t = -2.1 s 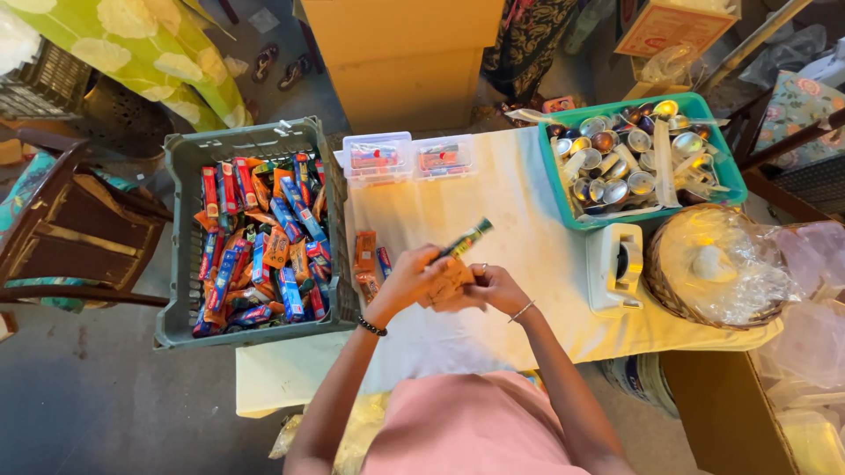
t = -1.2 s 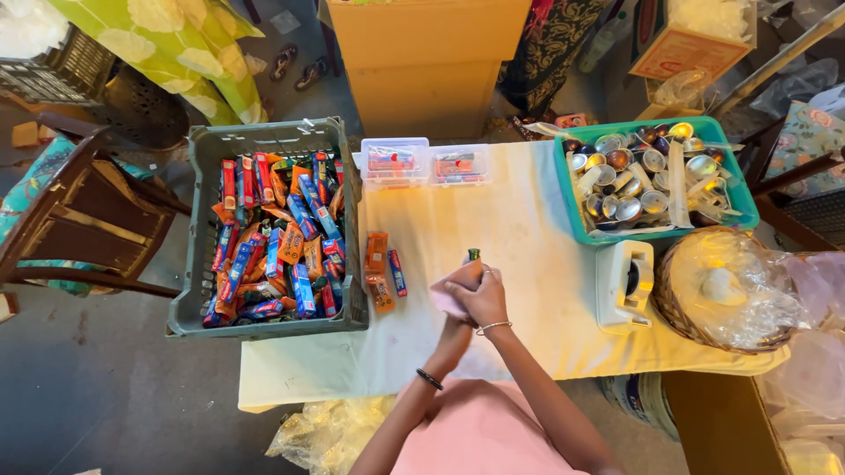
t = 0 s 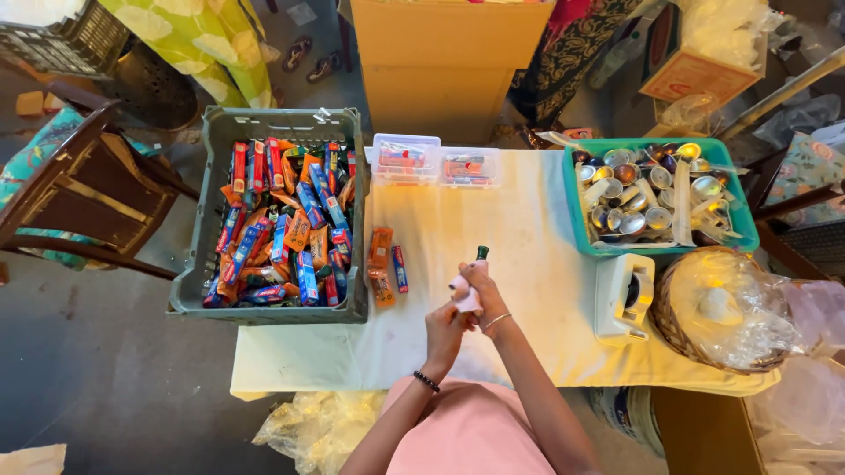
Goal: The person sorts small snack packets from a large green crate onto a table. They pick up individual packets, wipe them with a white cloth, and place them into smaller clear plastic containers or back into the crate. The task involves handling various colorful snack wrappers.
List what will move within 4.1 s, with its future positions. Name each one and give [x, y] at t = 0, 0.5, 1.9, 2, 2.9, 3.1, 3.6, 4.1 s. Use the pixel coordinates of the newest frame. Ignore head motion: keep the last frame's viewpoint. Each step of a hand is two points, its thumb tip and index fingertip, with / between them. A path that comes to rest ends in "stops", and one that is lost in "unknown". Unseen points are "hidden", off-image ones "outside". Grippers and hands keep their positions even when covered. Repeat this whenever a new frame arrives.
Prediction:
dark green snack packet: [481, 263] [470, 267] [434, 296] [402, 284] [386, 276] stops
white wiping cloth: [466, 293] [474, 304] [489, 312] [515, 323] [531, 304] [530, 297] [526, 295] [463, 319]
red and blue snack packet: [342, 244] [342, 244] [342, 244] [342, 244] [342, 244] [333, 229] [334, 229] [470, 268]
left hand: [466, 308]/[474, 310] [462, 315]/[459, 269] [440, 300]/[448, 303] [418, 290]/[418, 288] [381, 252]/[363, 225] [362, 241]/[345, 214] [322, 218]/[314, 206] [456, 266]/[464, 279]
right hand: [463, 265]/[461, 284] [463, 278]/[461, 285] [507, 283]/[483, 306] [544, 297]/[520, 313] [520, 328]/[539, 283] [527, 327]/[519, 289] [521, 297]/[525, 300] [472, 310]/[461, 287]

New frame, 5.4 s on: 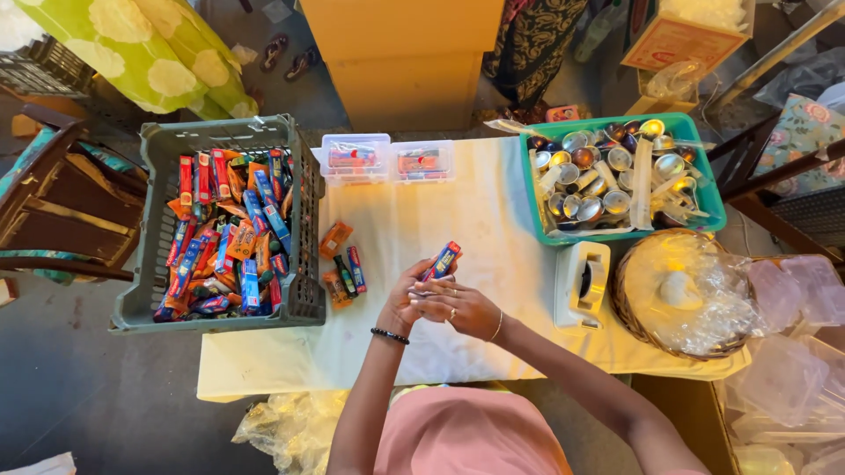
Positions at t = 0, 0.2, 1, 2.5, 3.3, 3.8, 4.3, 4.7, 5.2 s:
white wiping cloth: [429, 297] [455, 263] [441, 276] [414, 289] [446, 313] [444, 302] [430, 264] [455, 266] [436, 274]
red and blue snack packet: [441, 264] [434, 278] [434, 245] [411, 285] [371, 284] [344, 284] stops
dark green snack packet: hidden hidden hidden hidden hidden [289, 226] [425, 249] [442, 252] [429, 259]
left hand: [431, 258]/[449, 260] [433, 254]/[443, 254] [428, 239]/[438, 234] [398, 287]/[417, 269] [311, 234]/[303, 226] [292, 222]/[286, 215] [417, 232]/[424, 229] [427, 250]/[443, 239] [418, 261]/[428, 242]
right hand: [441, 300]/[420, 296] [455, 270]/[444, 268] [439, 266]/[440, 238] [413, 278]/[411, 273] [443, 303]/[437, 300] [443, 285]/[438, 282] [424, 262]/[434, 229] [447, 269]/[445, 255] [422, 279]/[423, 254]

